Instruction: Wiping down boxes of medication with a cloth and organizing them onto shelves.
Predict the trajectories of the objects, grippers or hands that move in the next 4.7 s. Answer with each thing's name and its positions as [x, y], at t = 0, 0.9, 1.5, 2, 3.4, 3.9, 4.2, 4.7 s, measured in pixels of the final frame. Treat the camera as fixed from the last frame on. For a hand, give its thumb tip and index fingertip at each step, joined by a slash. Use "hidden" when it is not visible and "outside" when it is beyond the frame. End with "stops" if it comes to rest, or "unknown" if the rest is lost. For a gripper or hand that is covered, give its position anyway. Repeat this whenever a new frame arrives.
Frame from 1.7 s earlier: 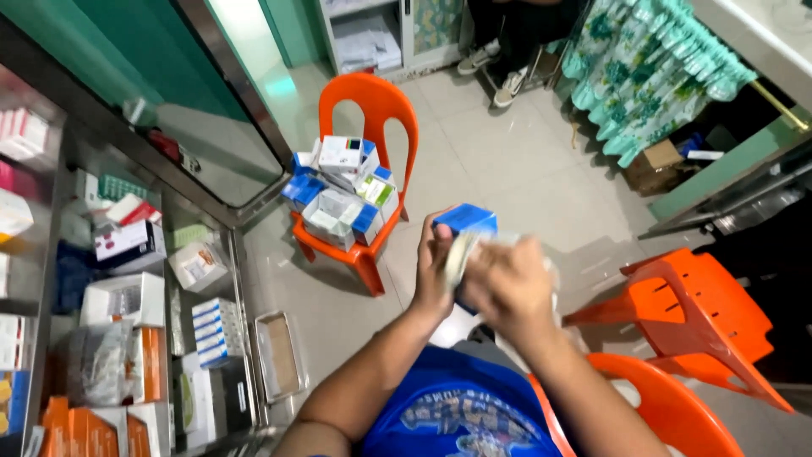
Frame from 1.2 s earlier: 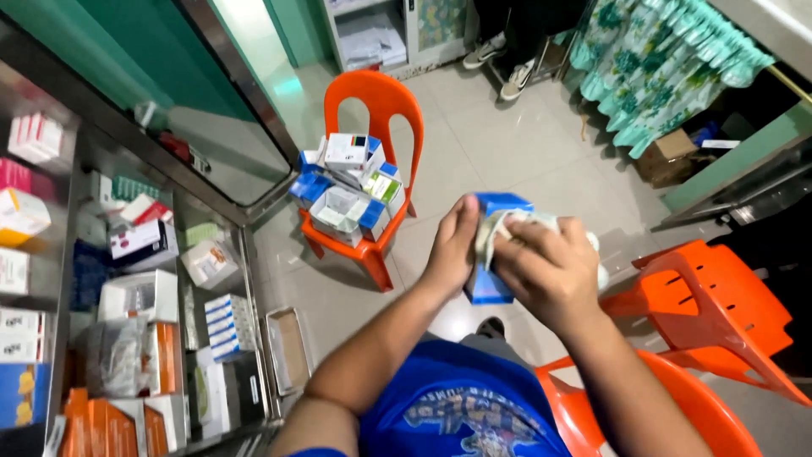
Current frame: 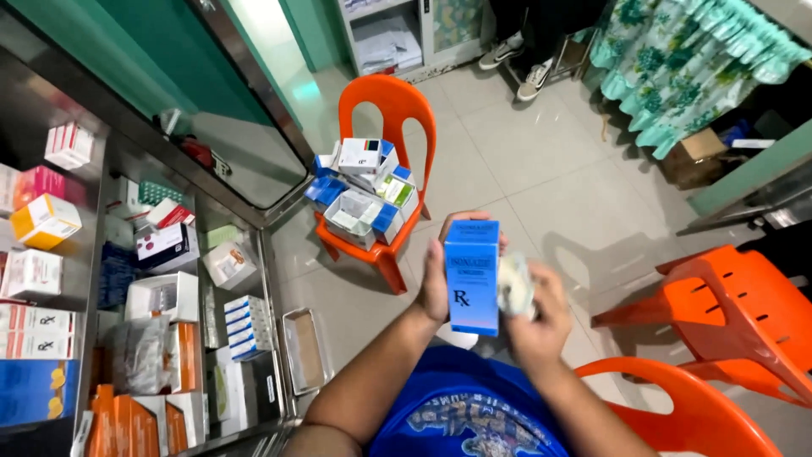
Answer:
blue Isoniazid medicine box: [472, 277] [474, 262] [480, 264] [493, 271] [512, 275] [493, 250] [495, 298] [492, 233]
off-white wiping cloth: [514, 287] [500, 280] [501, 267] [530, 252] [545, 260] [511, 286] [531, 273] [507, 296]
left hand: [432, 238]/[486, 218] [457, 233]/[474, 193] [455, 221]/[487, 191] [480, 242]/[499, 199] [520, 247]/[532, 205] [483, 213]/[498, 185] [502, 255]/[514, 236] [463, 180]/[492, 168]
right hand: [502, 292]/[511, 284] [491, 295]/[508, 296] [498, 284]/[507, 286] [517, 264]/[522, 265] [536, 266]/[543, 268] [506, 298]/[513, 298] [527, 281]/[529, 286] [498, 301]/[506, 304]

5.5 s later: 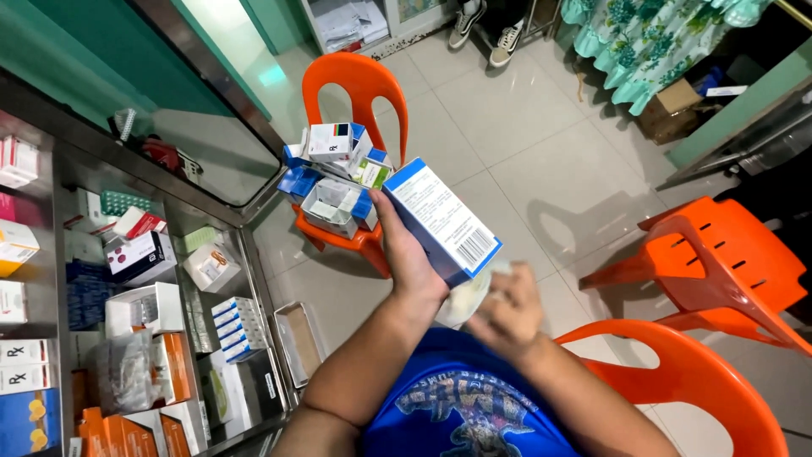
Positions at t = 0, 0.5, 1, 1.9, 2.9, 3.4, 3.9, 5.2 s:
blue Isoniazid medicine box: [440, 222] [488, 269] [462, 268] [452, 255] [452, 275] [455, 279] [448, 270] [429, 241]
off-white wiping cloth: [467, 300] [522, 249] [506, 281] [481, 318] [496, 266] [505, 261] [470, 286] [476, 311]
left hand: [372, 187]/[407, 164] [481, 245]/[486, 201] [459, 270]/[461, 208] [431, 248]/[421, 192] [454, 265]/[450, 198] [451, 268]/[455, 200] [444, 262]/[444, 197] [353, 216]/[379, 181]
right hand: [455, 307]/[470, 302] [513, 256]/[524, 258] [496, 286]/[512, 283] [483, 283]/[500, 276] [481, 280]/[504, 279] [491, 260]/[508, 261] [462, 299]/[484, 297] [461, 318]/[474, 312]

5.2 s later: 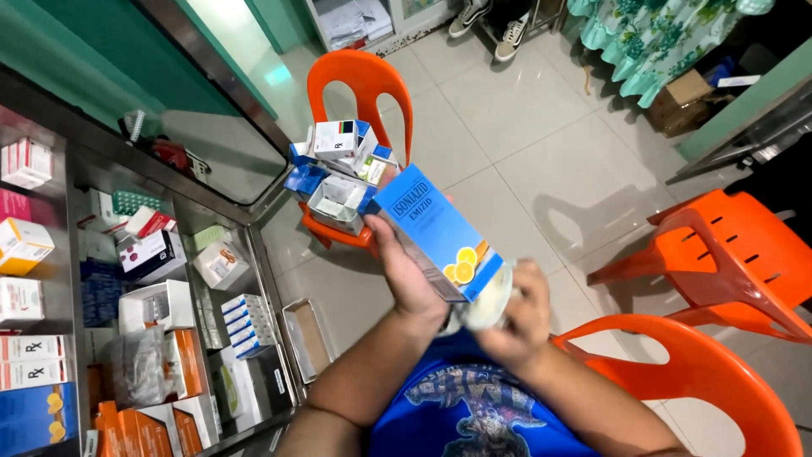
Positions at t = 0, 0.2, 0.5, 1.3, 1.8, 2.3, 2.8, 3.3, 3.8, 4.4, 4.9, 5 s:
blue Isoniazid medicine box: [438, 234] [428, 231] [426, 232] [487, 266] [486, 271] [509, 269] [477, 239] [471, 224] [489, 230] [500, 243] [469, 228] [475, 234]
off-white wiping cloth: [487, 302] [490, 282] [488, 278] [492, 301] [511, 292] [519, 333] [504, 283] [487, 276] [518, 261] [546, 242] [496, 275] [513, 257]
left hand: [361, 212]/[385, 175] [364, 218]/[398, 189] [363, 215]/[402, 193] [490, 301]/[497, 234] [503, 296]/[498, 229] [472, 278]/[504, 200] [448, 230]/[467, 187] [444, 225]/[457, 176] [465, 219]/[485, 183] [482, 229]/[496, 188] [444, 210]/[461, 178] [454, 216]/[467, 178]
right hand: [472, 310]/[486, 303] [478, 280]/[492, 279] [478, 290]/[493, 280] [490, 318]/[492, 312] [511, 316]/[529, 308] [540, 275]/[551, 273] [503, 265]/[527, 261] [480, 278]/[497, 273] [503, 268]/[523, 262] [532, 233]/[550, 230] [486, 275]/[503, 271] [500, 249]/[514, 251]

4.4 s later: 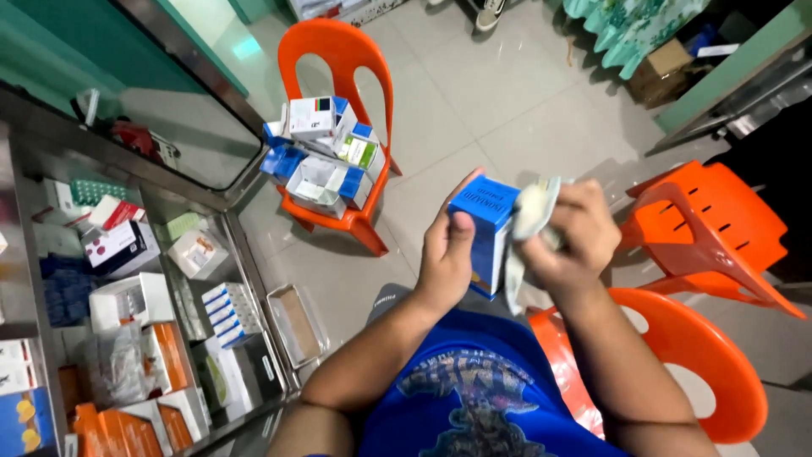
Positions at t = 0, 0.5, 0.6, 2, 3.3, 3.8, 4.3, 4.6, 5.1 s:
blue Isoniazid medicine box: [485, 232] [452, 218] [459, 224] [450, 222] [438, 229] [411, 220] [396, 213] [434, 211] [451, 234]
off-white wiping cloth: [530, 228] [481, 264] [498, 244] [481, 281] [469, 260] [465, 279] [445, 316] [470, 314] [475, 286]
left hand: [466, 219]/[478, 175] [426, 201]/[442, 166] [437, 207]/[448, 166] [424, 230]/[428, 172] [430, 228]/[421, 168] [376, 189]/[388, 155] [399, 222]/[356, 182] [429, 242]/[400, 182] [442, 248]/[430, 186]
right hand: [516, 220]/[534, 216] [472, 264]/[488, 259] [485, 238]/[499, 239] [477, 258]/[496, 263] [455, 255]/[471, 250] [457, 247]/[472, 252] [449, 267]/[465, 261] [461, 259]/[470, 254] [491, 234]/[501, 234]

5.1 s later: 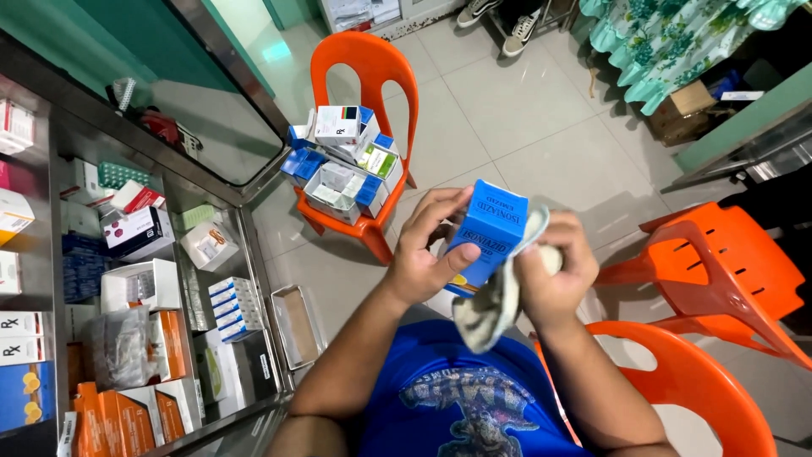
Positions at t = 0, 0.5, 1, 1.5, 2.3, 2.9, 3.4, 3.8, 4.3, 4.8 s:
blue Isoniazid medicine box: [485, 237] [479, 228] [464, 228] [481, 231] [385, 274] [311, 260] [302, 303] [232, 391] outside outside
off-white wiping cloth: [500, 292] [488, 307] [507, 302] [517, 281] [410, 286] [349, 311] [349, 326] [280, 391] outside outside
left hand: [475, 251]/[467, 188] [461, 231]/[461, 181] [438, 233]/[454, 192] [470, 247]/[466, 189] [413, 286]/[392, 272] [331, 289]/[291, 236] [283, 306]/[259, 281] [269, 399]/[210, 415] outside outside
right hand: [521, 242]/[530, 242] [478, 292]/[491, 295] [511, 268]/[521, 266] [514, 253]/[534, 252] [410, 294]/[411, 284] [345, 280]/[357, 276] [325, 295]/[337, 283] [265, 384]/[270, 377] outside outside

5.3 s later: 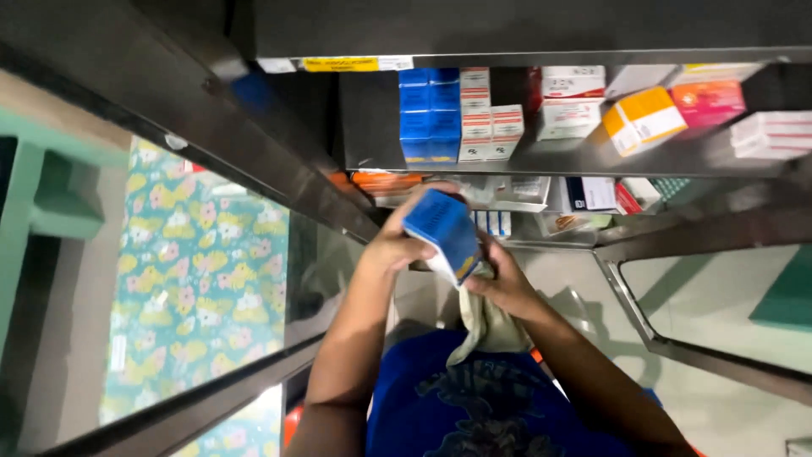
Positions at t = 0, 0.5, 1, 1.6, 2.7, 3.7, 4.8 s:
blue Isoniazid medicine box: [444, 234] [422, 175] [420, 152] [415, 145] [415, 140] [410, 134] [410, 134]
off-white wiping cloth: [486, 324] [426, 257] [417, 236] [422, 228] [420, 208] [416, 197] [411, 200]
left hand: [435, 254]/[453, 182] [430, 190]/[396, 145] [418, 162]/[393, 126] [413, 157]/[391, 127] [414, 146]/[395, 114] [408, 0]/outside [407, 23]/[392, 20]
right hand: [457, 284]/[463, 228] [415, 205]/[431, 172] [412, 174]/[420, 164] [410, 169]/[416, 162] [414, 166]/[426, 164] [415, 165]/[429, 167] [420, 163]/[421, 169]

